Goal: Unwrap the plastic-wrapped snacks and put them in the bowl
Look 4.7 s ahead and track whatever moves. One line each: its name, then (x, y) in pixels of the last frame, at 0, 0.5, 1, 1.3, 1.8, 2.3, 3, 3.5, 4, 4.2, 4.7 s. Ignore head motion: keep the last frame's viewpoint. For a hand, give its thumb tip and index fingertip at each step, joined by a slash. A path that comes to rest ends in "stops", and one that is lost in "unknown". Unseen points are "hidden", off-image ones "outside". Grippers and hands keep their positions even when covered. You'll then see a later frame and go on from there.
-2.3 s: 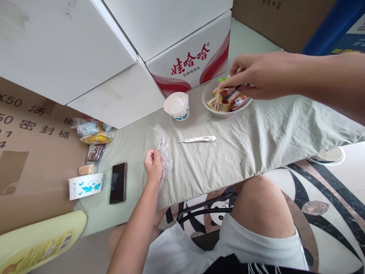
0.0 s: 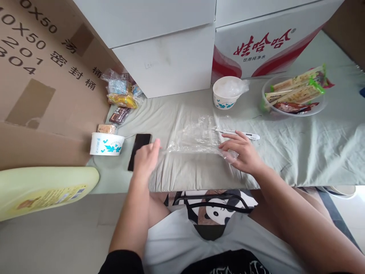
clear plastic wrap: (194, 139) (201, 140) (206, 135) (210, 135) (206, 147) (196, 149) (198, 168) (199, 150) (200, 155) (197, 155) (205, 149)
left hand: (163, 143)/(165, 150) (183, 154)/(181, 153) (185, 141)/(179, 136) (182, 144)/(179, 141) (180, 140)/(177, 143) (175, 144)/(173, 142) (187, 159)/(187, 142) (195, 149)/(195, 148) (182, 145)/(187, 156) (189, 152)/(183, 156) (200, 143)/(195, 142)
right hand: (222, 153)/(221, 156) (230, 145)/(229, 156) (236, 138)/(236, 142) (246, 135)/(241, 144) (240, 145)/(244, 134) (214, 152)/(210, 138) (204, 168)/(203, 158) (207, 156)/(205, 150) (222, 144)/(215, 151) (213, 147)/(212, 139) (219, 142)/(217, 139)

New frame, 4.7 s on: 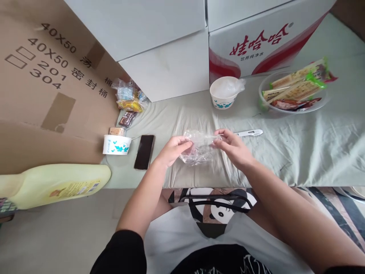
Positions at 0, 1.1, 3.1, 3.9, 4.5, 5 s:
clear plastic wrap: (200, 148) (213, 130) hidden hidden (223, 88) (223, 88)
clear plastic wrap: (129, 103) (129, 103) (129, 103) (126, 105) (181, 120) (201, 142)
bunch of yellow snack packets: (129, 106) (129, 106) (129, 106) (128, 109) (182, 133) (201, 142)
left hand: (195, 142)/(191, 141) (213, 124)/(210, 124) unknown
right hand: (212, 141)/(212, 138) (221, 128)/(221, 127) (226, 126)/(227, 126) (131, 113)/(133, 108) (186, 160)/(178, 148) (208, 135)/(208, 128)

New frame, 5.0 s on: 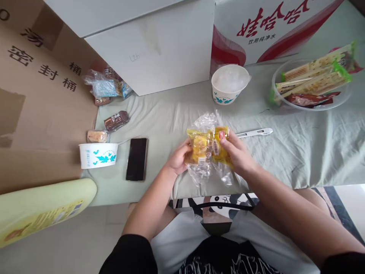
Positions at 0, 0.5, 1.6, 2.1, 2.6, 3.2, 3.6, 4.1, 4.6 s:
clear plastic wrap: (209, 148) (202, 146) (201, 149) (203, 143) (196, 150) (201, 143) (187, 132) (196, 131) (195, 137)
bunch of yellow snack packets: (209, 147) (201, 145) (198, 150) (201, 146) (195, 148) (199, 146) (191, 142) (194, 144) (194, 148)
left hand: (194, 147)/(199, 141) (193, 150)/(192, 130) (203, 156)/(192, 132) (191, 146)/(186, 150) (187, 143)/(183, 148) (189, 164)/(201, 153) (188, 161)/(195, 145) (201, 165)/(197, 156) (199, 163)/(188, 132)
right hand: (218, 139)/(215, 129) (212, 142)/(215, 123) (210, 152)/(205, 130) (206, 147)/(214, 126) (205, 147)/(206, 134) (206, 142)/(214, 138) (200, 160)/(194, 156) (197, 152)/(206, 151) (205, 169)/(193, 150)

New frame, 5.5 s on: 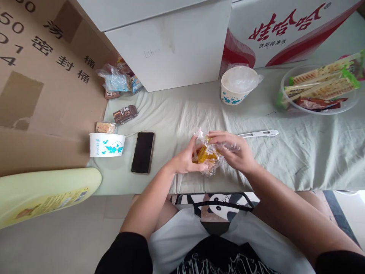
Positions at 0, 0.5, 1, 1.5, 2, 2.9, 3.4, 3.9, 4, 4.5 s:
clear plastic wrap: (206, 151) (198, 137) (182, 122) (201, 128) (196, 124) (194, 129) (202, 129) (195, 125) (209, 106) (209, 106)
bunch of yellow snack packets: (206, 155) (200, 141) (183, 128) (199, 132) (194, 129) (208, 136) (226, 129) outside outside (324, 72)
white utility knife: (257, 134) (257, 134) (254, 128) (222, 139) (215, 142) (246, 126) stops
left hand: (208, 169)/(201, 127) (201, 149)/(203, 130) (187, 134)/(185, 123) (204, 144)/(207, 136) (201, 140)/(200, 134) (198, 145)/(180, 121) (198, 149)/(189, 118) (201, 127)/(187, 113) (245, 114)/(230, 104) (315, 92)/(300, 74)
right hand: (216, 144)/(208, 146) (205, 152)/(198, 134) (240, 130)/(237, 128) (218, 144)/(218, 135) (212, 146)/(212, 141) (212, 150)/(214, 138) (226, 138)/(227, 121) outside outside (319, 89)/(338, 61)

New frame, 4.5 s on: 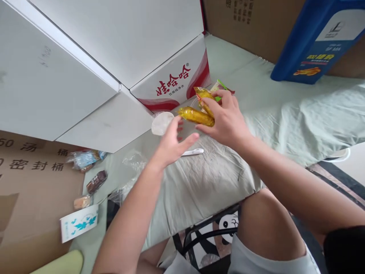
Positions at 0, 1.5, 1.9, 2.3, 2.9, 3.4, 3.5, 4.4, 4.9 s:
clear plastic wrap: (131, 171) (136, 188) (151, 191) (142, 209) (148, 209) (139, 218) (139, 206) (145, 205) (132, 224)
bunch of yellow snack packets: (201, 108) (219, 109) stops
left hand: (193, 130)/(186, 117) (156, 208)/(157, 188) (145, 204)/(150, 200) (143, 214)/(135, 202) (148, 223)/(150, 229) (124, 205)/(130, 204) (118, 192)/(122, 191) (143, 224)/(147, 223) (113, 250)/(120, 251)
right hand: (201, 122)/(201, 101) (169, 198)/(152, 190) (173, 187)/(173, 187) (170, 200)/(175, 203) (170, 209)/(169, 202) (172, 212)/(175, 213) (168, 199)/(169, 197) (192, 202)/(173, 194) (172, 191)/(156, 188)

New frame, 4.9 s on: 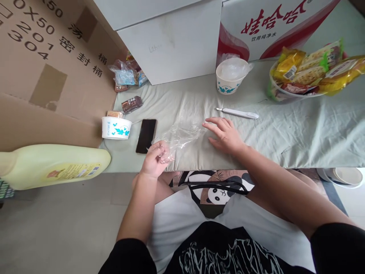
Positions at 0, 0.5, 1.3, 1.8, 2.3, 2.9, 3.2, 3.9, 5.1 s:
clear plastic wrap: (181, 139) (187, 142) (196, 135) (196, 133) (194, 147) (203, 144) (208, 134) (205, 136) (213, 135)
left hand: (168, 147)/(163, 155) (165, 133)/(161, 138) (167, 139)/(168, 144) (165, 133)/(167, 141) (173, 134)/(173, 130) (197, 133)/(202, 131) (197, 134)/(198, 131) (195, 123)/(197, 126) (194, 121)/(196, 123)
right hand: (212, 135)/(201, 125) (213, 140)/(209, 139) (226, 126)/(228, 138) (226, 132)/(231, 116) (222, 160)/(216, 157) (208, 151)/(210, 150) (215, 131)/(219, 133) (217, 132)/(214, 126) (230, 125)/(229, 124)

